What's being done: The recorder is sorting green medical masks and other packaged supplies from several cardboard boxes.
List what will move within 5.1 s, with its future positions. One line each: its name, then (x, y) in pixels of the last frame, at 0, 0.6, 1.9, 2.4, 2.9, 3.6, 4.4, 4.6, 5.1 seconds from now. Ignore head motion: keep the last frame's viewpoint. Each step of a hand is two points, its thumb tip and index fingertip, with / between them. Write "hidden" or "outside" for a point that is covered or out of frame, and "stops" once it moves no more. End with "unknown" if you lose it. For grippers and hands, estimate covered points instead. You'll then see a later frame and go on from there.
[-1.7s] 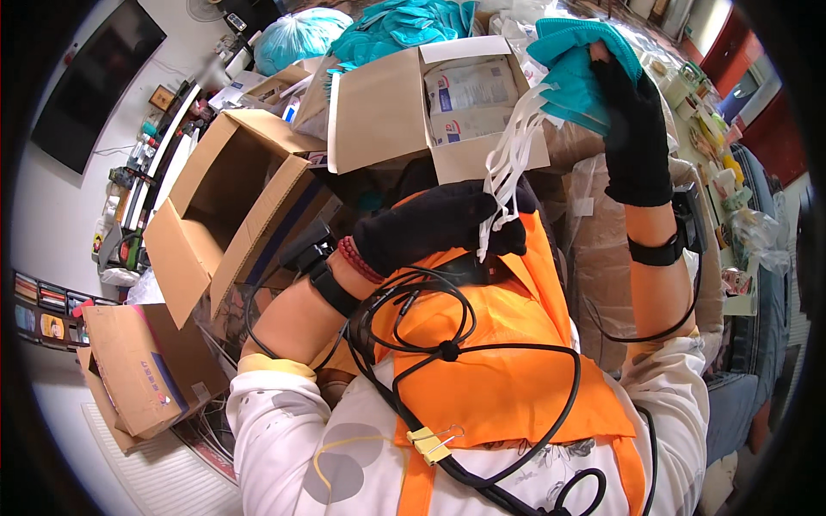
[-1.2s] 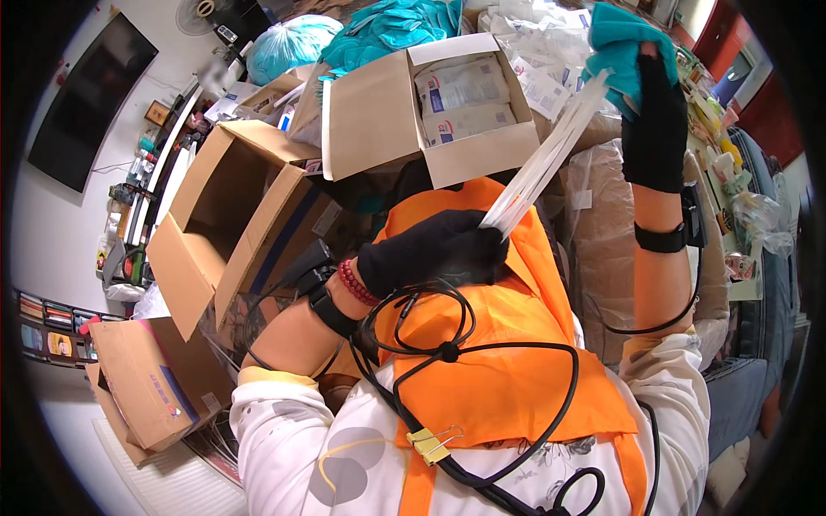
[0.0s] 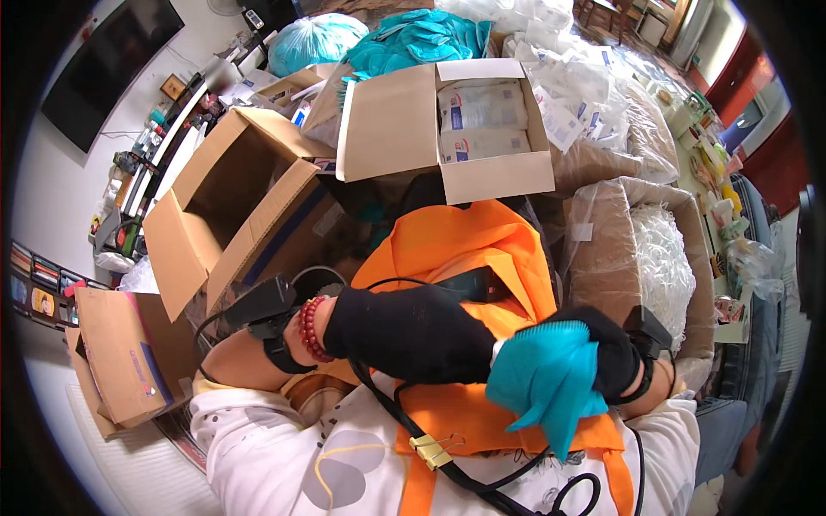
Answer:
stack of teal masks: (549, 381) (639, 222) (485, 247) (475, 242) (463, 253) (446, 205) (469, 249) (388, 171) (427, 229)
bunch of white ear straps: (498, 351) hidden (509, 207) (503, 209) (485, 246) (544, 194) (473, 194) (546, 262) (487, 246)
left hand: (472, 381)/(485, 368) (312, 285)/(313, 283) (484, 239)/(490, 206) (487, 183)/(475, 180) (485, 194)/(486, 180) (449, 129)/(446, 126) (468, 176)/(480, 172) (355, 110)/(369, 120) (445, 142)/(454, 161)
right hand: (568, 384)/(541, 371) (659, 244)/(664, 214) (510, 219)/(504, 164) (512, 215)/(517, 212) (487, 221)/(490, 236) (506, 222)/(529, 173) (537, 196)/(506, 213) (562, 228)/(541, 225) (459, 208)/(449, 175)

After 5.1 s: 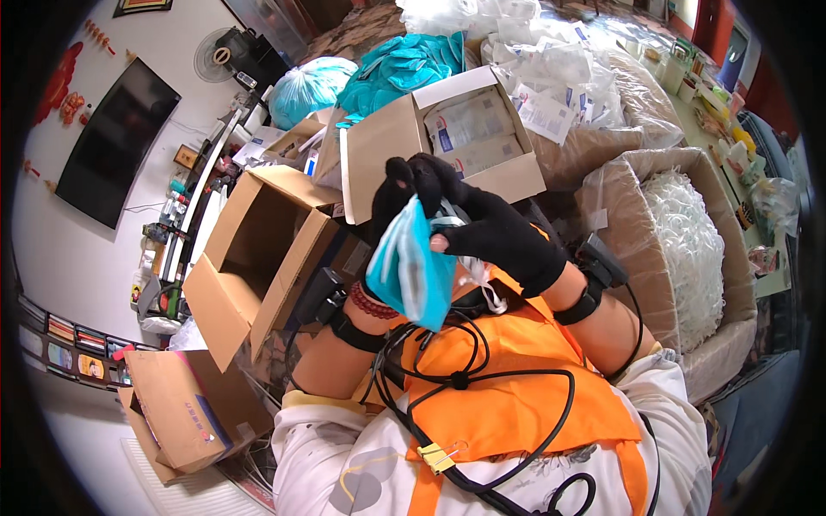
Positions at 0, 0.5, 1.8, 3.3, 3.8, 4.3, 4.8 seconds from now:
stack of teal masks: (413, 264) (450, 230) (455, 236) (454, 262) (257, 230) hidden hidden
bunch of white ear straps: (474, 268) (478, 198) (448, 240) (488, 183) hidden hidden hidden
left hand: (410, 183)/(425, 197) (440, 182)/(433, 166) (444, 183)/(450, 174) (454, 204)/(463, 180) (223, 206)/(223, 214) (322, 183)/(317, 175) (465, 180)/(469, 166)
right hand: (435, 240)/(427, 209) (465, 212)/(473, 186) (427, 260)/(452, 265) (474, 196)/(469, 202) (685, 174)/(686, 174) (719, 252)/(716, 232) (698, 215)/(701, 202)

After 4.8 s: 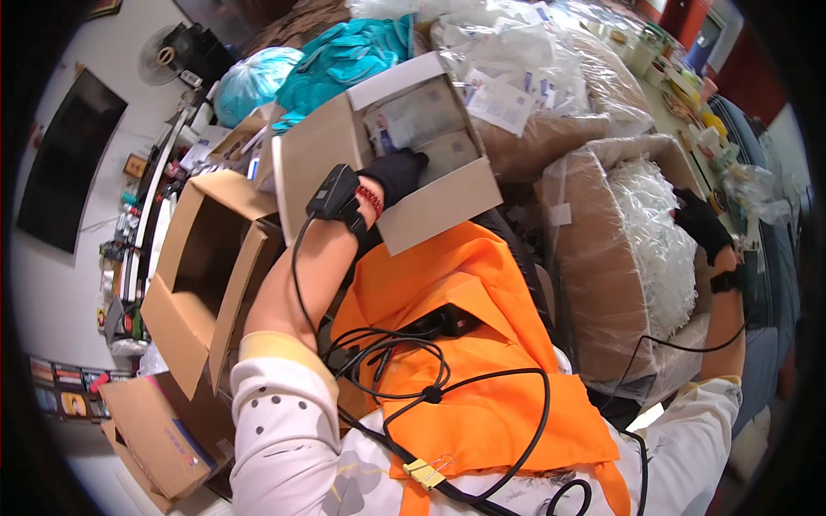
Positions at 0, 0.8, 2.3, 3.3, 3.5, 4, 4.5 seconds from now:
bunch of white plastic mask packets: (441, 155) (439, 139) (413, 263) (379, 318) (419, 265) (423, 280) (406, 276)
left hand: (416, 178)/(421, 161) (408, 156)/(402, 140) (360, 246)/(356, 237) (356, 234)/(358, 230) (372, 236)/(368, 231) (408, 313)/(404, 283) (391, 267)/(390, 259)
right hand: (674, 213)/(677, 199) (575, 170)/(580, 153) (439, 236)/(444, 231) (413, 313)/(409, 301) (441, 239)/(437, 224) (438, 249)/(405, 238) (428, 269)/(420, 251)

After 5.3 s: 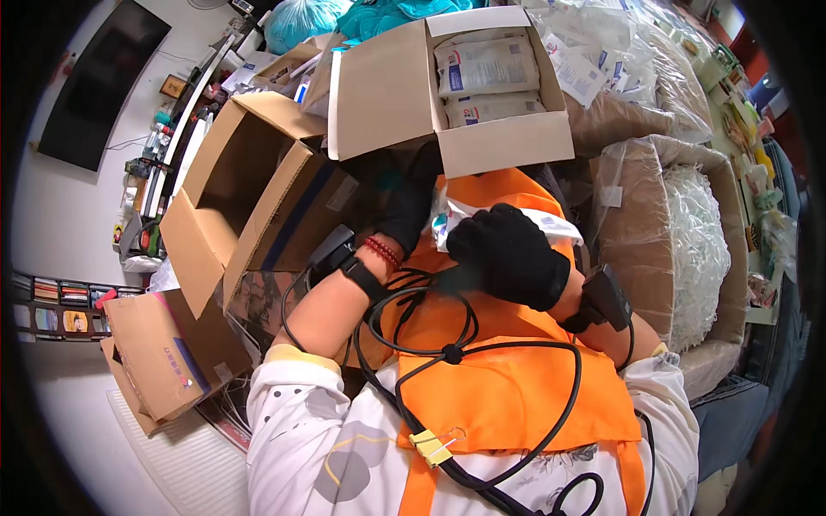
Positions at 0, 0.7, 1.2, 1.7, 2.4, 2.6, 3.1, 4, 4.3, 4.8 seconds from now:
bunch of white plastic mask packets: (462, 222) (472, 218) (480, 222) (490, 214) (499, 206) (490, 219) (483, 228) (495, 223) (492, 162) (504, 61)
stack of teal masks with white straps: hidden hidden hidden hidden hidden hidden hidden (488, 226) (472, 164) (502, 71)
left hand: (436, 185)/(435, 171) (452, 200)/(453, 187) (472, 201)/(478, 183) (469, 206)/(480, 186) (477, 224)/(482, 199) (464, 232)/(462, 216) (459, 212)/(466, 182) (482, 243)/(482, 218) (479, 189)/(472, 155) (481, 99)/(477, 67)
right hand: (460, 261)/(465, 253) (500, 218)/(488, 204) (509, 228)/(494, 213) (532, 217)/(520, 198) (525, 210)/(521, 193) (518, 219)/(517, 201) (485, 256)/(482, 241) (523, 222)/(518, 203) (541, 161)/(545, 110) (568, 68)/(562, 68)

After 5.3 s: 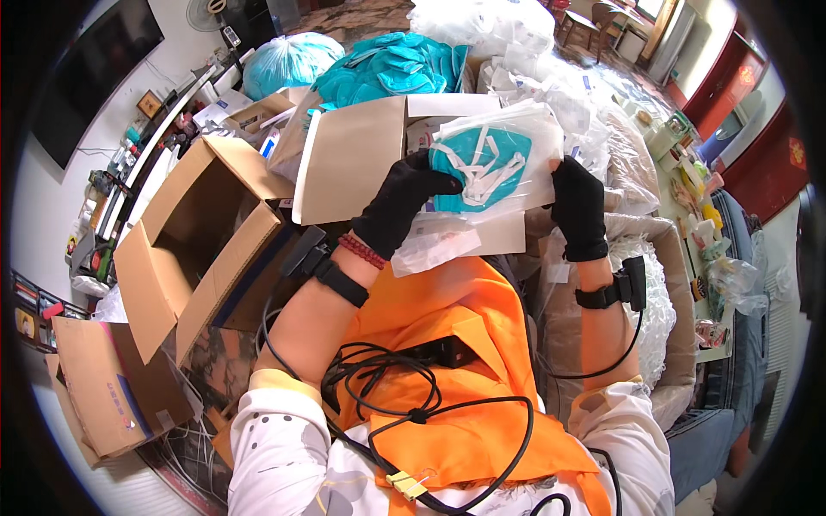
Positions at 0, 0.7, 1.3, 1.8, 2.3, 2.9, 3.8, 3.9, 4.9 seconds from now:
bunch of white plastic mask packets: (503, 161) (512, 155) (505, 134) (510, 159) (539, 169) (538, 173) hidden hidden hidden
stack of teal masks with white straps: (479, 168) (467, 160) (443, 171) (443, 171) (493, 165) (481, 170) (465, 198) (476, 202) (438, 199)
left hand: (452, 183)/(458, 162) (438, 165)/(449, 156) (423, 164)/(412, 134) (461, 169)/(458, 123) (486, 165)/(486, 158) (473, 172)/(480, 145) (438, 194)/(442, 172) (449, 193)/(455, 176) (413, 181)/(414, 173)
right hand: (552, 164)/(551, 172) (554, 153)/(548, 156) (554, 146)/(553, 141) (567, 149)/(568, 142) (578, 171)/(570, 168) (575, 173)/(564, 172) (621, 119)/(624, 114) (632, 120)/(630, 118) (460, 209)/(454, 197)

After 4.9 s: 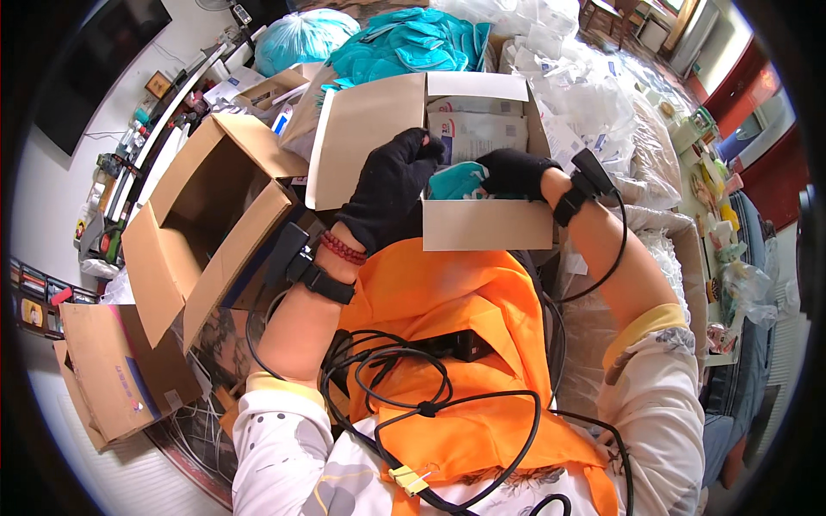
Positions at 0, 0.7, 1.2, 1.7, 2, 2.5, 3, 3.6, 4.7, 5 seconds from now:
stack of teal masks with white straps: (458, 181) (499, 183) (508, 216) (486, 209) (479, 215) (476, 201) (465, 226) (546, 156) (458, 231) (452, 228)
left hand: (435, 162)/(436, 154) (389, 129)/(416, 141) (465, 221)/(482, 207) (448, 225)/(444, 187) (451, 228)/(441, 195) (431, 220)/(422, 195) (448, 237)/(450, 211) (409, 202)/(406, 178) (449, 209)/(448, 196) (428, 194)/(426, 160)
right hand: (482, 193)/(476, 180) (537, 212)/(534, 188) (522, 264)/(528, 232) (507, 269)/(504, 248) (567, 220)/(588, 184) (612, 186)/(612, 163) (497, 240)/(503, 211) (583, 184)/(579, 168) (508, 241)/(502, 202) (495, 261)/(531, 181)

